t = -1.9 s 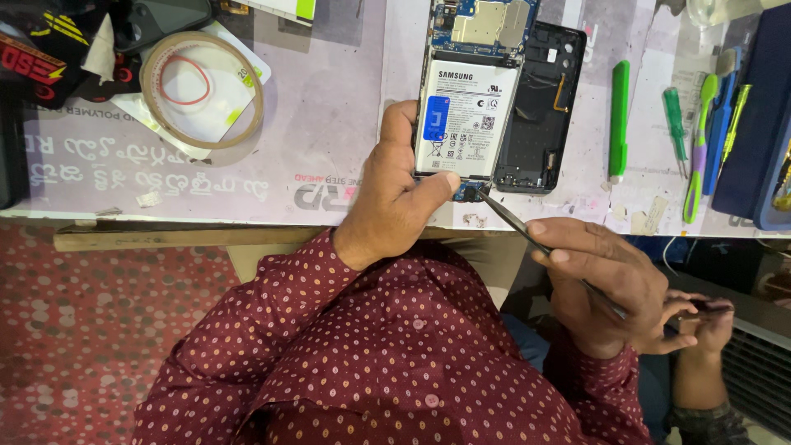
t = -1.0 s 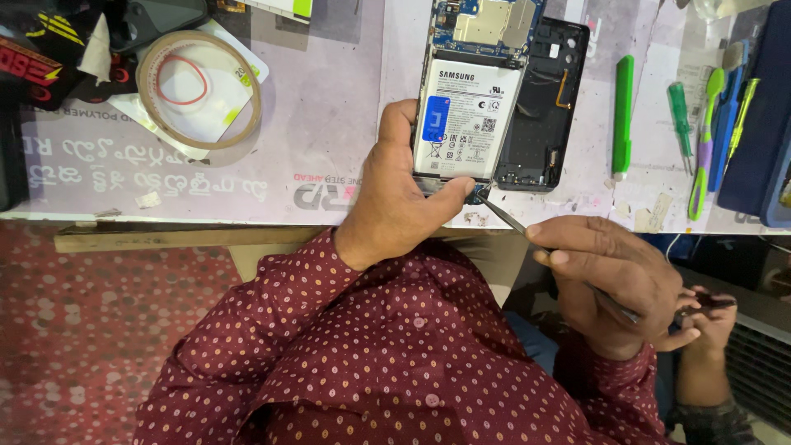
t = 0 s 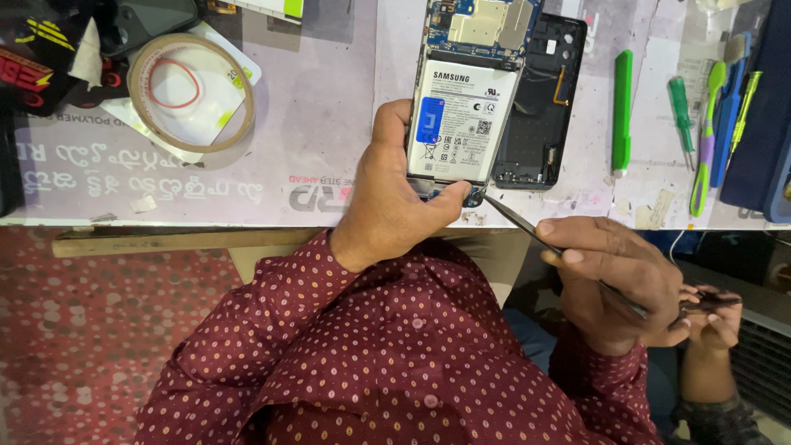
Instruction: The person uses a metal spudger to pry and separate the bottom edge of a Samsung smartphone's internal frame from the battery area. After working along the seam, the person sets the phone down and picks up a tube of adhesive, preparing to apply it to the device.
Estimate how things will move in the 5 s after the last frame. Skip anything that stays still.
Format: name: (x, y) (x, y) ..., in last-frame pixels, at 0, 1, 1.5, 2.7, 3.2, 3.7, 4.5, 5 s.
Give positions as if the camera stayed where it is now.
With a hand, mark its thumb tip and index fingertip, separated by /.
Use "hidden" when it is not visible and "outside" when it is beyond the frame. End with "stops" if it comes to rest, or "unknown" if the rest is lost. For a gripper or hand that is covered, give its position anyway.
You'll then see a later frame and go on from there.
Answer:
metal tweezers (prying tool): (565, 256) (540, 211) (547, 194) (501, 216) (578, 223) (558, 255) (541, 247) (540, 244)
left hand: (463, 186)/(431, 113) (462, 185)/(428, 113) (467, 191)/(448, 123) (460, 179)/(442, 123) (456, 182)/(440, 112) (453, 180)/(436, 113) (458, 177)/(442, 104) (459, 178)/(441, 105)
right hand: (551, 240)/(578, 250) (504, 216)/(506, 186) (514, 190)/(516, 179) (471, 205)/(471, 191) (650, 204)/(576, 209) (538, 242)/(559, 244) (517, 242)/(544, 243) (517, 238)/(543, 240)

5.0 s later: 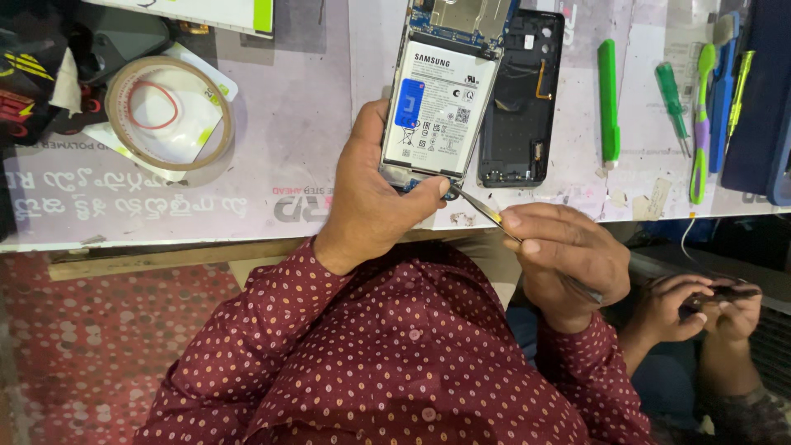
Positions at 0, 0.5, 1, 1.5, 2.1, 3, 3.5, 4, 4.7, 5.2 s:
opened Samsung smartphone: (445, 79) (447, 76) (449, 78) (448, 76) (458, 82) (452, 82) (457, 85) (460, 87) (470, 93) (472, 92)
metal tweezers (prying tool): (528, 242) (529, 241) (534, 238) (535, 240) (545, 234) (547, 245) (547, 242) (555, 240) (578, 206) (580, 203)
left hand: (443, 179)/(421, 106) (443, 178)/(412, 97) (444, 179)/(411, 90) (445, 179)/(411, 90) (445, 185)/(421, 94) (444, 188)/(413, 92) (445, 190)/(415, 94) (444, 194)/(422, 98) (452, 193)/(429, 93) (452, 194)/(424, 93)
right hand: (506, 236)/(530, 238) (506, 237)/(529, 238) (506, 225)/(534, 229) (512, 230)/(535, 236) (514, 222)/(538, 227) (520, 234)/(550, 236) (526, 221)/(547, 237) (537, 227)/(555, 234) (551, 205)/(566, 201) (548, 202)/(565, 195)

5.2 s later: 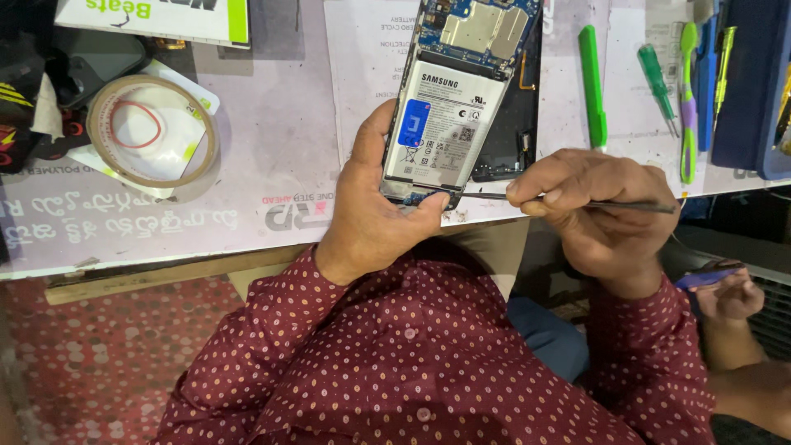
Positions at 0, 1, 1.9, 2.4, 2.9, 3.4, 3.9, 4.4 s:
metal tweezers (prying tool): (567, 201) (563, 214) (540, 254) (549, 244) (544, 246) (529, 257) (627, 208) (503, 184)
right hand: (536, 202)/(552, 194) (527, 214)/(551, 205) (525, 253)/(537, 249) (519, 235)/(550, 234) (516, 230)/(542, 236) (512, 261)/(528, 254) (610, 208)/(615, 198) (469, 198)/(467, 167)

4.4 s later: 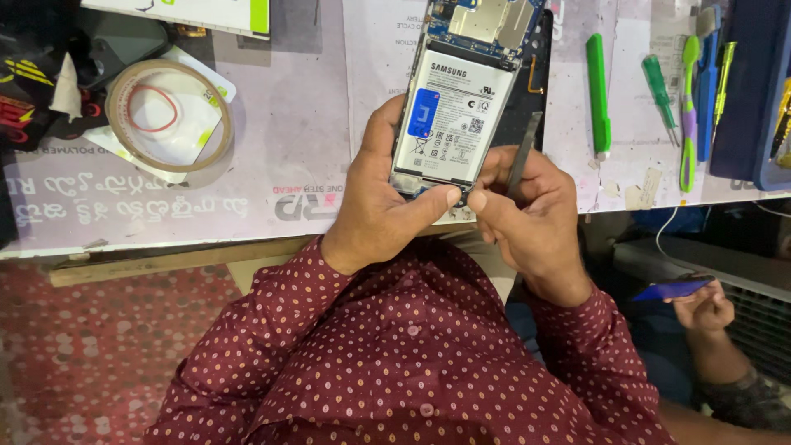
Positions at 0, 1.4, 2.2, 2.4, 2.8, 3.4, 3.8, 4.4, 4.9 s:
metal tweezers (prying tool): (514, 180) (516, 187) (604, 231) (570, 243) (553, 226) (549, 218) (570, 223) (556, 237) (578, 244)
left hand: (453, 192)/(422, 96) (440, 185)/(434, 118) (440, 190)/(432, 116) (441, 190)/(433, 115) (443, 189)/(433, 116) (443, 189)/(431, 119) (449, 187)/(432, 120) (446, 188)/(430, 113) (448, 191)/(432, 113)
right hand: (481, 193)/(478, 163) (476, 194)/(482, 176) (623, 238)/(611, 225) (538, 246)/(560, 233) (523, 220)/(547, 207) (529, 216)/(546, 205) (554, 226)/(575, 209) (525, 233)/(551, 227) (562, 241)/(573, 226)

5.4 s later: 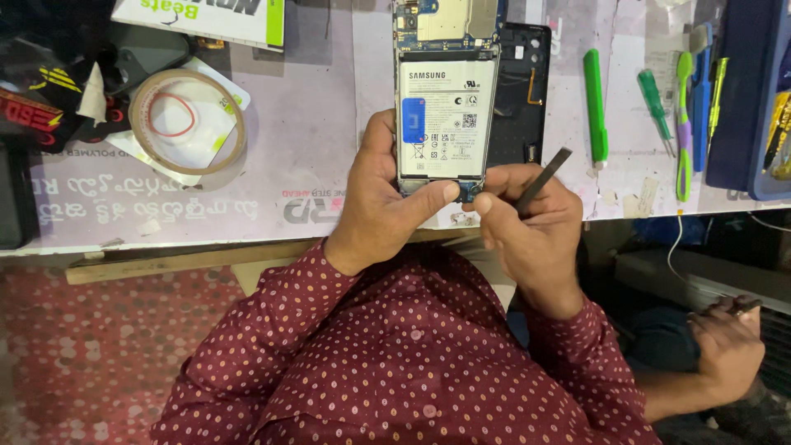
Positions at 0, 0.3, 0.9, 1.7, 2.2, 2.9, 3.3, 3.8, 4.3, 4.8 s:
opened Samsung smartphone: (446, 90) (456, 83) (484, 86) (473, 91) (482, 96) stops
metal tweezers (prying tool): (524, 201) (521, 196) (504, 196) (500, 193) stops
left hand: (451, 184)/(427, 117) (447, 174)/(419, 97) (443, 184)/(439, 166) (443, 178)/(428, 170) (445, 180)/(434, 173) (445, 182)/(434, 172) (445, 181)/(434, 173) stops
right hand: (486, 199)/(484, 181) (485, 193)/(486, 178) (470, 195)/(469, 182) (464, 194)/(470, 181) (465, 191)/(473, 184) (475, 188)/(476, 185) stops

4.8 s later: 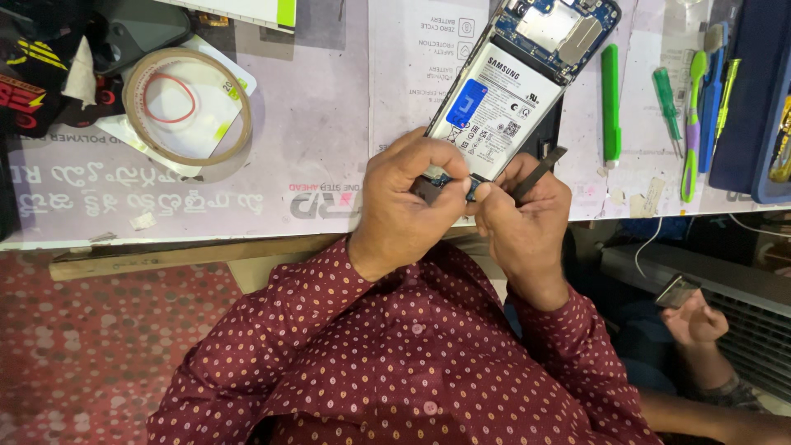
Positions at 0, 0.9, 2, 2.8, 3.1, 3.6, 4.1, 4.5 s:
opened Samsung smartphone: (512, 89) (511, 92) (494, 81) (499, 83) stops
metal tweezers (prying tool): (519, 190) (519, 195) (552, 263) (558, 237) (557, 237) (546, 242) (544, 255) (554, 248)
right hand: (485, 185)/(487, 189) (483, 190)/(485, 191) (527, 249)/(542, 242) (538, 231)/(558, 218) (540, 227)/(555, 217) (527, 221)/(545, 224) (523, 242)/(544, 242) (560, 255)/(558, 239)

